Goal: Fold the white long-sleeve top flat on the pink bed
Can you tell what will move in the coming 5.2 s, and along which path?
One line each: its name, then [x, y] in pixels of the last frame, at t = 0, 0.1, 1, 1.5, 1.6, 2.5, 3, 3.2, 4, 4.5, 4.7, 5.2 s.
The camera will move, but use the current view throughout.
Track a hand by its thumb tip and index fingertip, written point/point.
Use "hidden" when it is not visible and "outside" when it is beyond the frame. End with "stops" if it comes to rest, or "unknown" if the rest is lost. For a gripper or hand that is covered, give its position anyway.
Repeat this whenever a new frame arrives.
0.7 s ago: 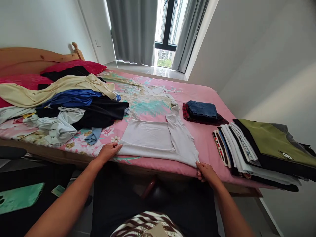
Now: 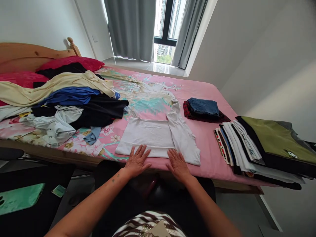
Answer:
left hand: [150, 164]/[151, 150] [147, 163]/[145, 148] [135, 153]/[132, 143] [137, 152]/[137, 143] [141, 154]/[142, 146] [170, 163]/[173, 152] [164, 121]/[164, 122] [167, 113]/[166, 113] [178, 109]/[176, 108] [195, 112]/[197, 114] [164, 126]/[169, 130] [126, 147]/[132, 148]
right hand: [167, 164]/[166, 153] [168, 163]/[171, 152] [172, 159]/[172, 151] [190, 159]/[190, 152] [199, 160]/[199, 155] [180, 151]/[175, 150] [180, 148]/[176, 146] [180, 148]/[176, 145] [181, 148]/[177, 144] [179, 150]/[174, 147] [177, 156]/[174, 149] [177, 162]/[177, 155]

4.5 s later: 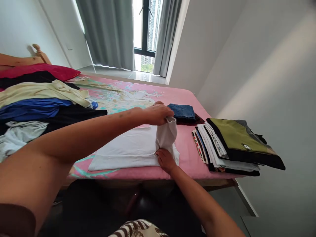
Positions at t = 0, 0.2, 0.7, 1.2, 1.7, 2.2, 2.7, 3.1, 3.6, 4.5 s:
left hand: [165, 120]/[168, 122] [136, 136]/[141, 140] [103, 162]/[110, 162] [112, 160]/[106, 163] [111, 150]/[109, 150] [104, 159]/[106, 153] [126, 161]/[124, 151] [126, 161]/[123, 150] [126, 160]/[123, 150] [124, 162]/[121, 151]
right hand: [160, 157]/[155, 154] [158, 163]/[155, 156] [159, 170]/[159, 162] [159, 170]/[160, 164] [159, 169]/[159, 162] [164, 174]/[164, 167] [140, 159]/[142, 149] [147, 160]/[151, 149] [175, 164]/[178, 157] [142, 158]/[144, 148]

